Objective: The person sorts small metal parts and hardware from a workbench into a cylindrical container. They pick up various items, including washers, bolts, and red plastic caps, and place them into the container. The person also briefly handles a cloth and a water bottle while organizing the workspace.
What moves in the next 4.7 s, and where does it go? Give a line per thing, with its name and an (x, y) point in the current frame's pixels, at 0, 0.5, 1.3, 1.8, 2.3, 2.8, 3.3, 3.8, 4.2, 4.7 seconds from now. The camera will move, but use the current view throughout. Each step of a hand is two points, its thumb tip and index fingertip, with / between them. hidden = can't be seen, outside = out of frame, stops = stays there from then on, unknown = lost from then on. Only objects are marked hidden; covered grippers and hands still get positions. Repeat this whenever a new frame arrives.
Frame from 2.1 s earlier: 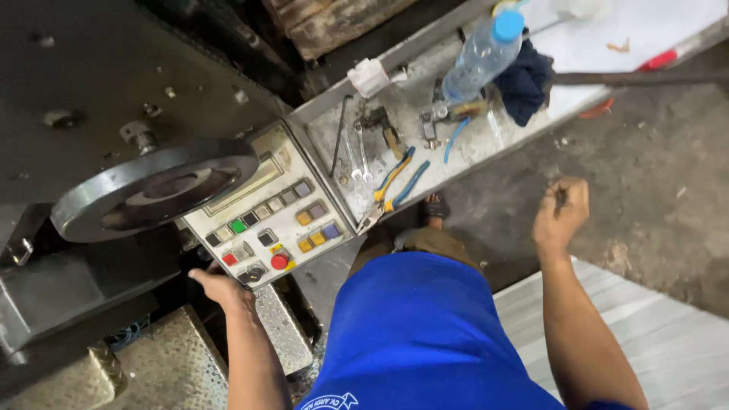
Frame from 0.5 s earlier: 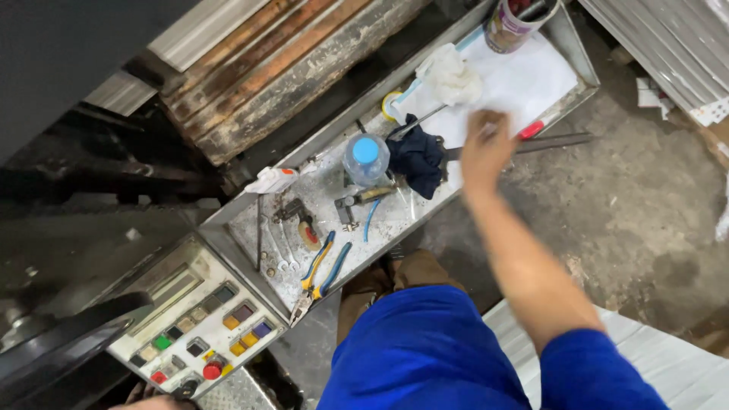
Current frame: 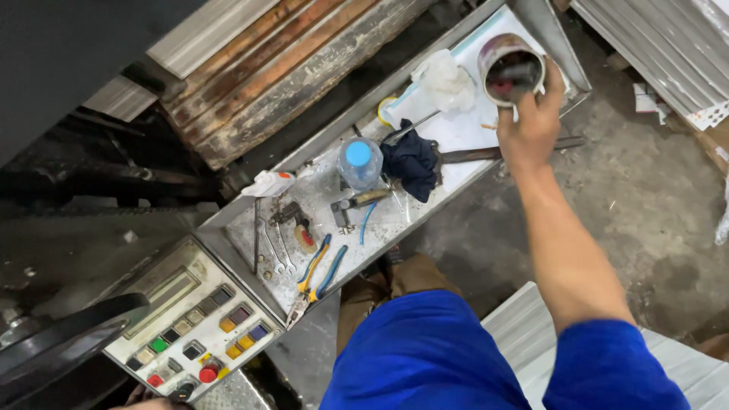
cylindrical can with purple label: (511, 71) (457, 162) (376, 251) (365, 253) (370, 248) (365, 251) (385, 227) (354, 237) (360, 231) (399, 209)
right hand: (513, 105)/(514, 86) (463, 195)/(463, 184) (395, 276)/(390, 269) (386, 275)/(381, 266) (382, 267)/(383, 252) (362, 272)/(362, 226) (408, 244)/(367, 213) (361, 226)/(332, 224) (368, 222)/(344, 223) (425, 219)/(381, 198)

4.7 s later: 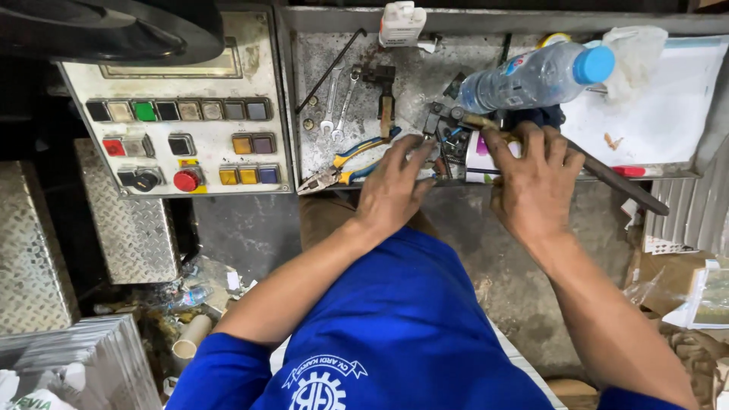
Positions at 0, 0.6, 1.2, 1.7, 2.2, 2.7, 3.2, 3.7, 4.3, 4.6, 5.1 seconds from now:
cylindrical can with purple label: (499, 157) (520, 159) (510, 157) (514, 155) (523, 156) (530, 157) stops
small metal bolt: hidden hidden hidden hidden (452, 148) (474, 168) (471, 184) (472, 188) (463, 185) (461, 183) (465, 190)
left hand: (428, 180)/(430, 142) (427, 175)/(429, 143) (415, 169)/(421, 137) (432, 144)/(434, 140) (451, 151)/(454, 136) (460, 174)/(461, 164) (478, 204)/(478, 172) (484, 198)/(489, 178) (465, 197)/(466, 173) (464, 195)/(467, 174) (450, 197)/(454, 178)
right hand: (503, 183)/(489, 133) (520, 187)/(515, 134) (515, 180)/(510, 131) (506, 189)/(518, 126) (497, 181)/(532, 134) (488, 180)/(498, 162) (477, 187)/(478, 174) (470, 188)/(473, 176) (469, 188)/(475, 176) (473, 191)/(479, 178) (487, 193)/(490, 190)

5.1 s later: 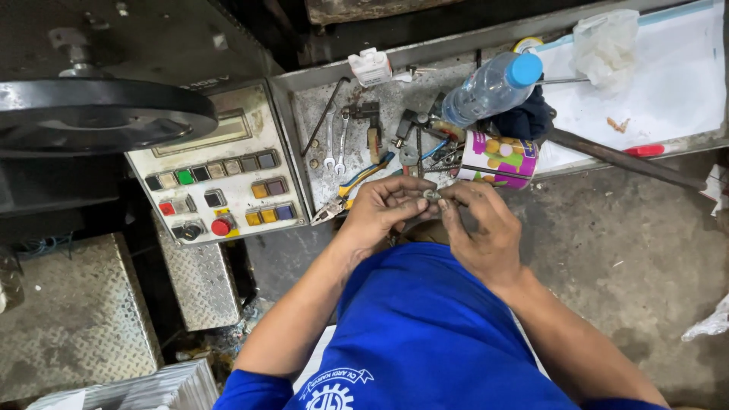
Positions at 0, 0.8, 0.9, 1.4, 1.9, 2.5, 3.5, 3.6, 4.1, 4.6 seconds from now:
small metal bolt: (431, 196) (424, 205) (425, 206) (415, 206) (422, 201) (418, 200) (412, 203) stops
left hand: (424, 204)/(427, 187) (420, 212)/(423, 195) (419, 212)/(423, 197) (411, 212)/(417, 195) (416, 214)/(413, 189) (414, 211)/(408, 192) (408, 214)/(404, 194) (407, 214)/(404, 194) (410, 218)/(405, 197) (415, 219)/(407, 200)
right hand: (443, 196)/(443, 192) (424, 204)/(429, 200) (423, 203)/(426, 200) (418, 203)/(419, 202) (431, 201)/(432, 197) (433, 200)/(431, 192) (423, 203)/(423, 200) (422, 204)/(424, 201) (422, 206)/(420, 198) (426, 209)/(423, 196)

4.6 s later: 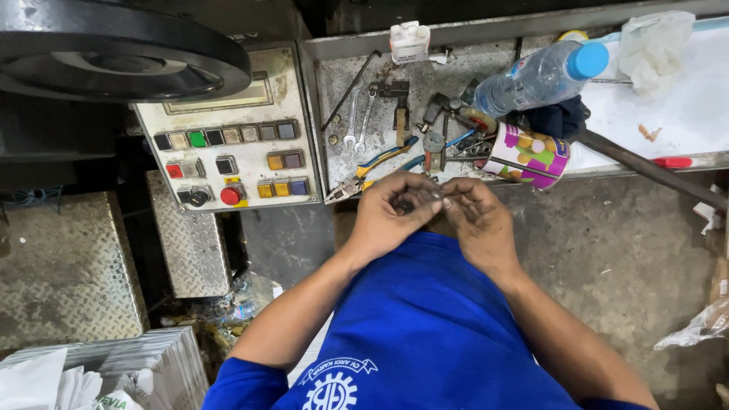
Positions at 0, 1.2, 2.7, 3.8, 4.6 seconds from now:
cylindrical can with purple label: (529, 156) (534, 160) (567, 140) (593, 176) (466, 214)
left hand: (441, 210)/(436, 189) (504, 176)/(513, 157) (447, 171)/(445, 152) (498, 180)/(520, 152) (467, 249)/(458, 187)
right hand: (449, 201)/(449, 187) (514, 191)/(546, 136) (571, 169)/(558, 115) (545, 202)/(604, 159) (487, 196)/(506, 182)

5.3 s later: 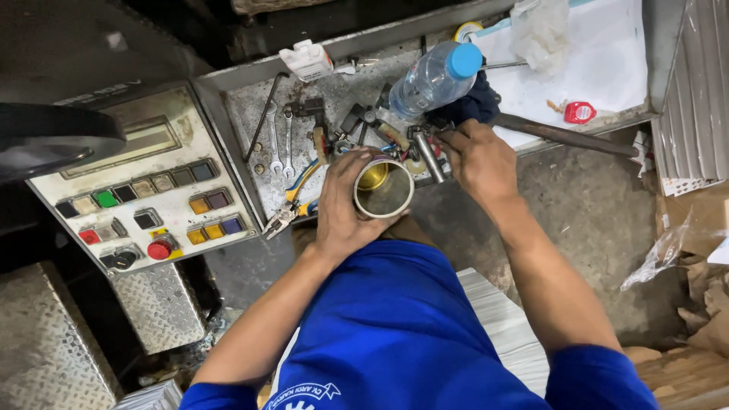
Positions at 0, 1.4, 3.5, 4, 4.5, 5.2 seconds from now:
cylindrical can with purple label: (382, 187) (461, 183) stops
left hand: (407, 207)/(370, 157) (404, 217)/(404, 210) unknown
right hand: (443, 144)/(441, 139) (436, 232)/(430, 229) unknown

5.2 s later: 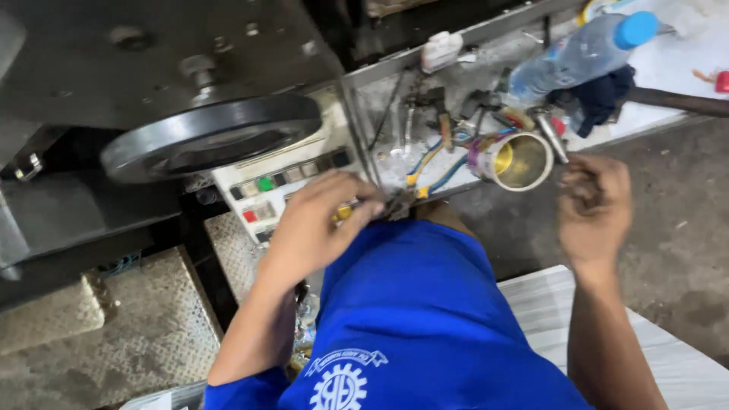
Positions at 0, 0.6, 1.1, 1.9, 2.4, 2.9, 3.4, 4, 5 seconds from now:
cylindrical can with purple label: (513, 159) (513, 159) (501, 159) (452, 192) (420, 182) (420, 185) (414, 188) stops
shiny steel cylinder: (551, 138) (521, 133) (567, 154) (497, 155) (497, 155) hidden hidden hidden hidden
black cylindrical metal part: hidden hidden hidden hidden (494, 147) (404, 189) stops
brass fitting with angled steel head: (505, 112) (505, 112) (505, 112) (505, 112) (505, 112) (505, 112) (438, 90) (445, 108) (445, 108)
red rubber washer: (556, 126) (556, 126) (556, 126) (556, 126) (556, 126) (556, 126) (520, 131) (495, 134) (488, 131)
left hand: (373, 211)/(373, 201) (389, 157)/(383, 147) (474, 197)/(461, 138) (443, 226)/(417, 176) (429, 213)/(393, 161) (426, 217)/(390, 164) stops
right hand: (566, 195)/(570, 155) (507, 163)/(525, 145) (543, 179)/(546, 166) (479, 153)/(488, 119) (498, 153)/(503, 136) (450, 176)/(442, 167) (467, 113)/(462, 97) (486, 153)/(490, 131) (491, 126)/(493, 110)

